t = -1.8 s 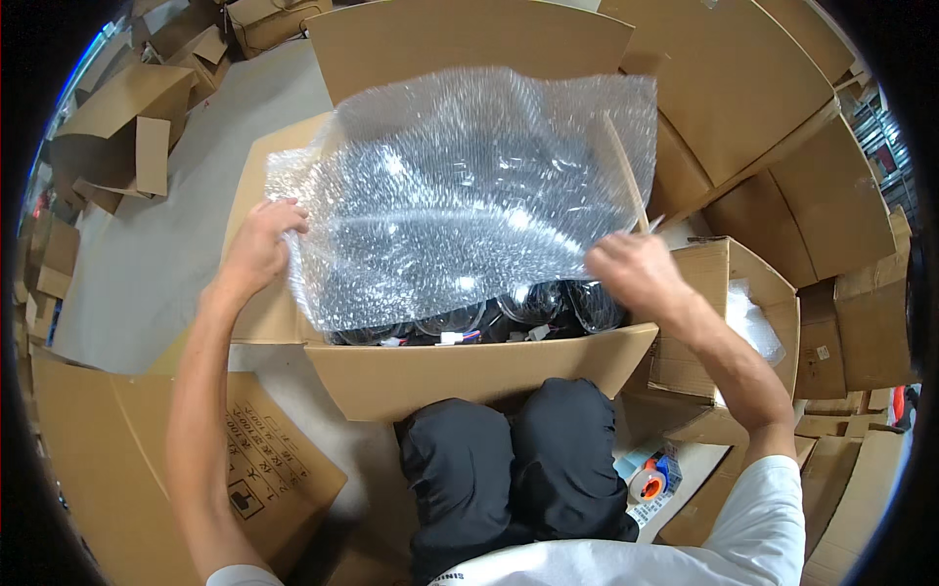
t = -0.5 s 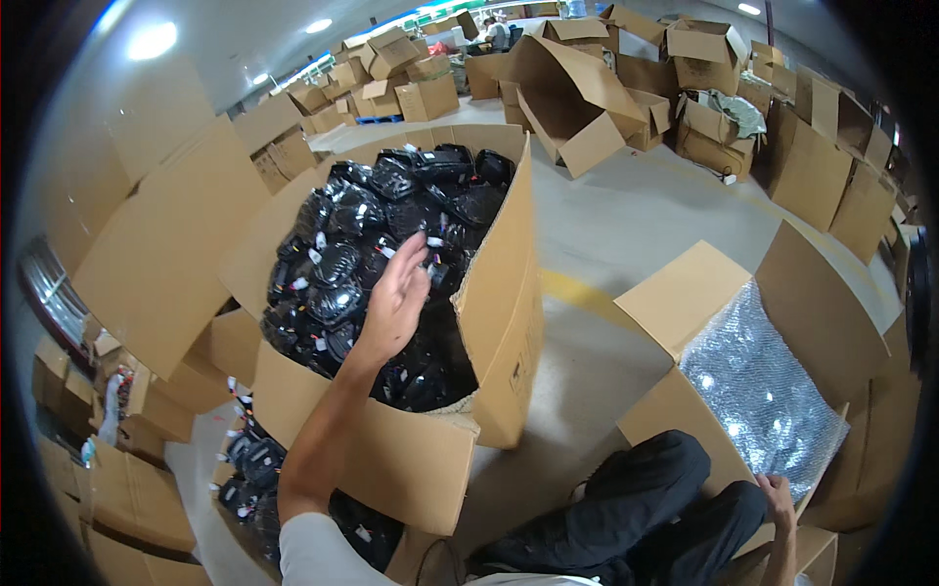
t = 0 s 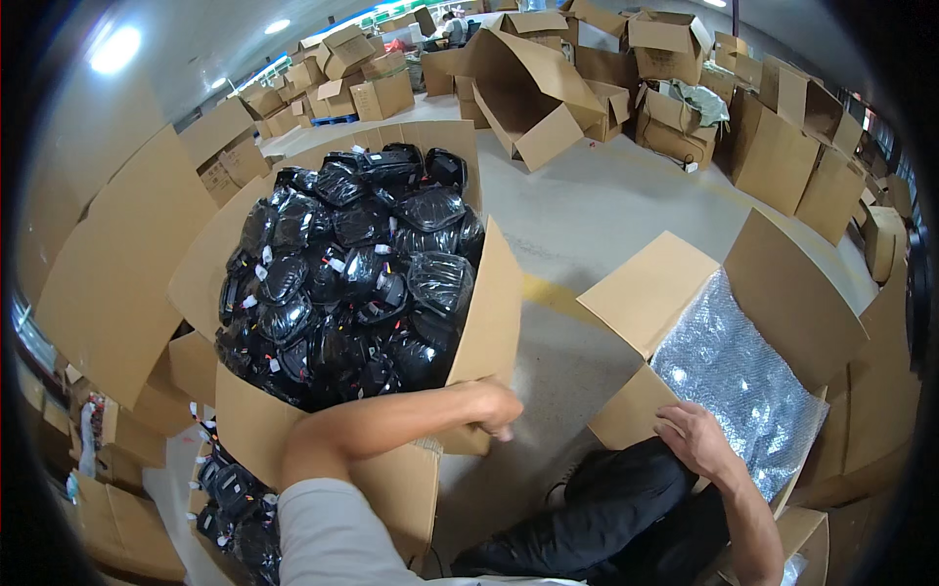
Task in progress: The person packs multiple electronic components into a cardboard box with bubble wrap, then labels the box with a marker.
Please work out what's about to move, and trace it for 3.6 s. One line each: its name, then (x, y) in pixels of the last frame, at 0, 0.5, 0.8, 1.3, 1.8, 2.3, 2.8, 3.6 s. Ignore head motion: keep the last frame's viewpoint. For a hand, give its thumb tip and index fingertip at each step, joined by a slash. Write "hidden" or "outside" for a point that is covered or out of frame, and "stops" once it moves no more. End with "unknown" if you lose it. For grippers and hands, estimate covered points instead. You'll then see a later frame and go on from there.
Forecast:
large cardboard box of components: (367, 308) (396, 297) stops
black wrapped electronic component: (439, 281) (439, 281) (439, 281) (440, 275) (391, 256) (698, 392) (740, 377) (742, 387)
black wrapped electronic component: hidden hidden hidden hidden (345, 279) (674, 409) (696, 394) (737, 405)
left hand: (526, 437)/(519, 409) (411, 319)/(449, 284) (427, 329)/(447, 322) (434, 320)/(428, 313) (375, 301)/(370, 252) (641, 431)/(677, 378) (664, 403)/(700, 370) (743, 382)/(738, 379)
right hand: (665, 431)/(667, 413) (678, 438)/(677, 428) (680, 437)/(680, 432) (679, 439)/(679, 438) (678, 432)/(674, 422) (749, 360)/(688, 373) (771, 387)/(768, 359) (767, 382)/(749, 372)

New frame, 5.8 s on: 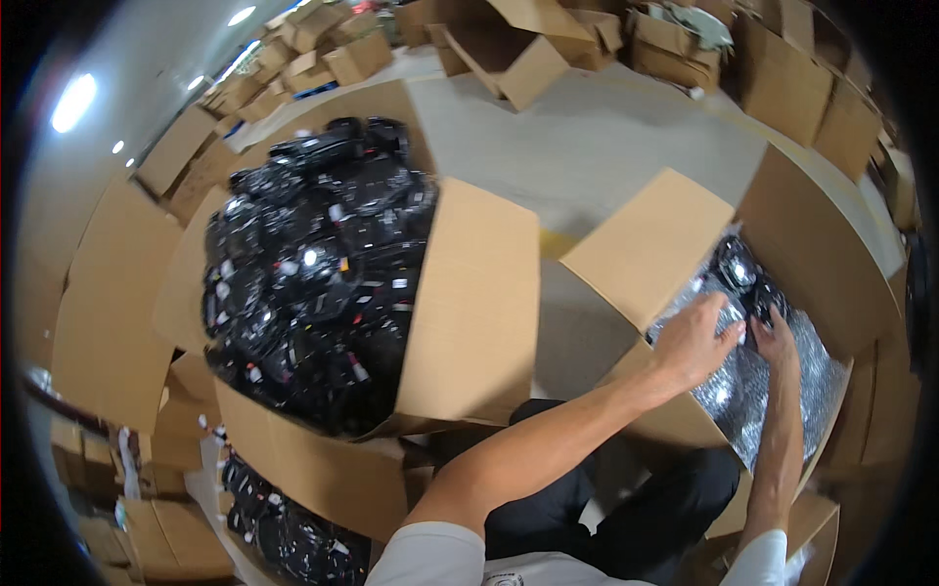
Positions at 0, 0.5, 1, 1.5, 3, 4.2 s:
black wrapped electronic component: hidden (310, 274) (314, 291) (706, 274) (789, 339) (789, 339)
black wrapped electronic component: hidden hidden (324, 314) (669, 334) (815, 371) (811, 376)
left hand: (728, 325)/(710, 306) (375, 334)/(366, 321) (312, 328)/(298, 301) (673, 353)/(665, 267) (723, 336)/(707, 308) (399, 240)/(368, 179)
right hand: (759, 307)/(755, 304) (767, 376)/(759, 380) (752, 400)/(743, 406) (722, 353)/(720, 286) (822, 370)/(816, 368) (760, 442)/(768, 434)

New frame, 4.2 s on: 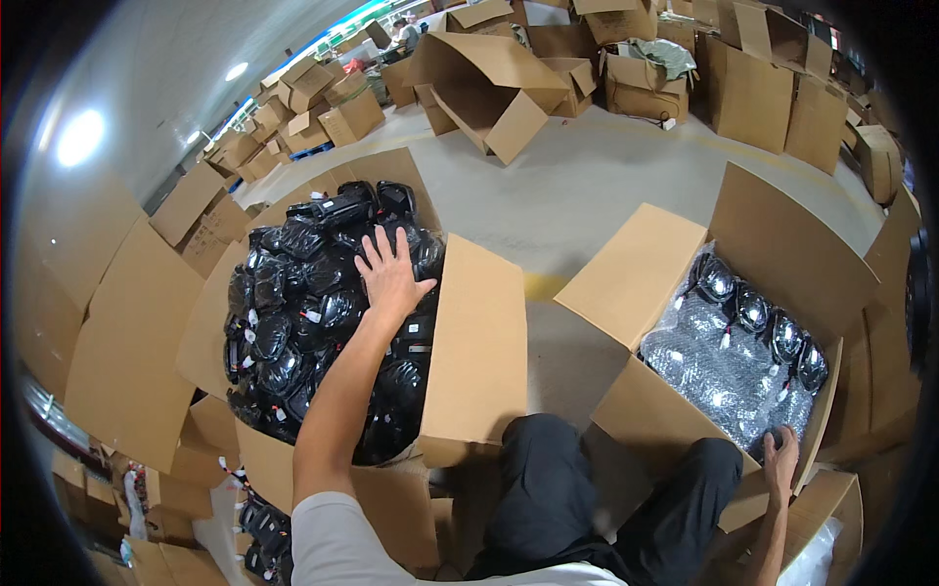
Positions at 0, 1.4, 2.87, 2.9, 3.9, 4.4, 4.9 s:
black wrapped electronic component: (396, 249) (555, 182) (696, 316) stops
black wrapped electronic component: hidden (525, 228) (661, 276) (672, 275) (741, 349) stops
black wrapped electronic component: hidden hidden hidden hidden (397, 294) (401, 283) (359, 304)
left hand: (424, 284)/(395, 231) (490, 219)/(526, 201) (638, 256)/(659, 273) (654, 259)/(673, 281) (526, 264)/(516, 247) (411, 310)/(416, 266) (364, 353)/(358, 303)
right hand: (772, 439)/(780, 430) (688, 348)/(673, 303) (713, 320)/(735, 291) (701, 334)/(723, 291) (752, 404)/(762, 391) (751, 430)/(750, 428) (749, 431)/(747, 437)

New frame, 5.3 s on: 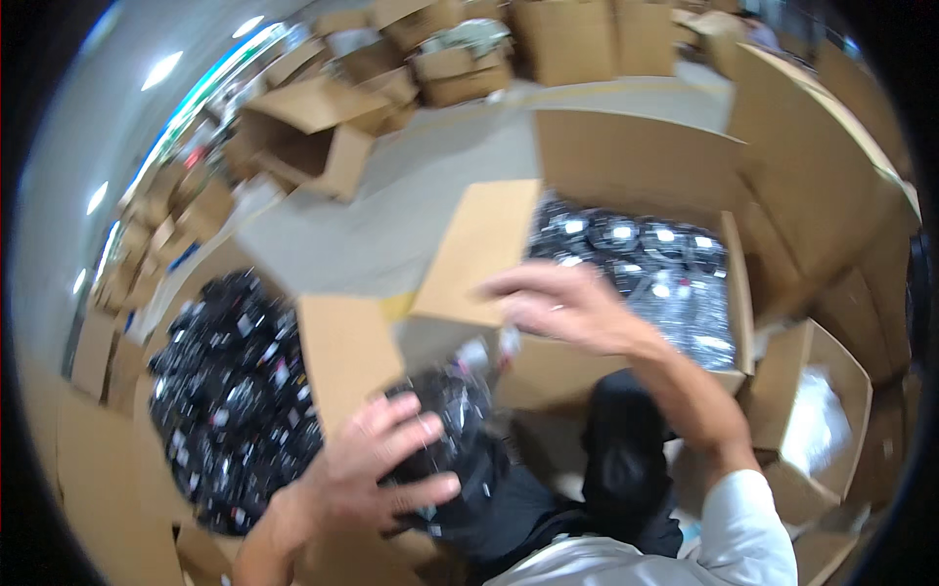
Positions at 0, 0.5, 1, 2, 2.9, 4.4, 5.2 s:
black wrapped electronic component: (448, 418) (604, 304) (699, 281) (673, 286) stops
black wrapped electronic component: (448, 476) (589, 404) (566, 267) (634, 314) (723, 299) stops
left hand: (414, 507)/(445, 486) (550, 453)/(579, 400) (567, 279)/(561, 263) (622, 307)/(622, 298) (614, 299)/(607, 293) (206, 410)/(171, 401) (150, 434)/(141, 431)
right hand: (513, 320)/(492, 307) (635, 293)/(602, 284) (709, 271)/(707, 275) (668, 303)/(664, 290) (726, 295)/(727, 296) (713, 331)/(720, 314) (707, 345)/(709, 338)

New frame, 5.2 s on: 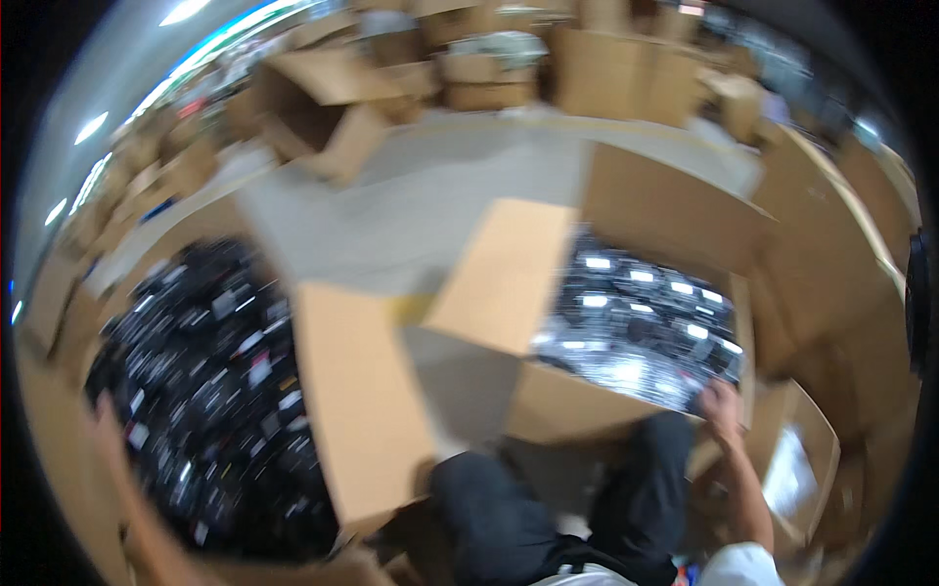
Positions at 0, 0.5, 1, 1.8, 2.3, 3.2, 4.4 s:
black wrapped electronic component: hidden hidden hidden (697, 332) (633, 373) (584, 332) (574, 346)
black wrapped electronic component: hidden hidden hidden (614, 241) (571, 260) (533, 241) (596, 280)
right hand: (696, 389)/(696, 383) (693, 390)/(695, 387) (687, 386)/(689, 385) (717, 360)/(691, 262) (598, 320)/(593, 328) (606, 294)/(591, 301) (592, 347)/(603, 300)

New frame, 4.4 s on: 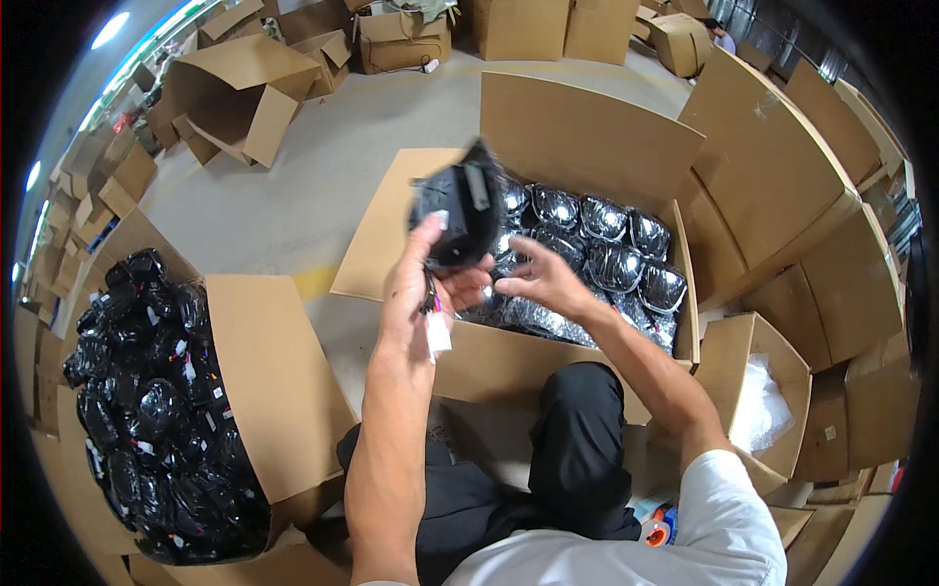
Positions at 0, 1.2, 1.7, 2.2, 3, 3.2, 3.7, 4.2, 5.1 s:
black wrapped electronic component: (458, 212) (563, 293) (559, 293) (561, 295) (556, 303) (556, 303) (556, 303) (556, 303) hidden
black wrapped electronic component: hidden (113, 493) (126, 465) (120, 479) (536, 383) (546, 352) (560, 301) (616, 284) (635, 317)
black wrapped electronic component: hidden (137, 514) (151, 489) (147, 498) (557, 432) (569, 397) (568, 330) (493, 238) (585, 319)
left hand: (432, 214)/(467, 235) (268, 380)/(262, 354) (114, 468)/(126, 480) (116, 492)/(119, 495) (468, 429)/(479, 398) (500, 394)/(509, 366) (533, 273)/(540, 257) (426, 205)/(415, 189) (577, 266)/(584, 228)
right hand: (504, 289)/(516, 236) (584, 298)/(600, 320) (584, 298)/(596, 318) (581, 302)/(593, 319) (518, 421)/(481, 338) (525, 396)/(515, 313) (539, 347)/(559, 268) (647, 275)/(625, 285) (619, 322)/(632, 274)

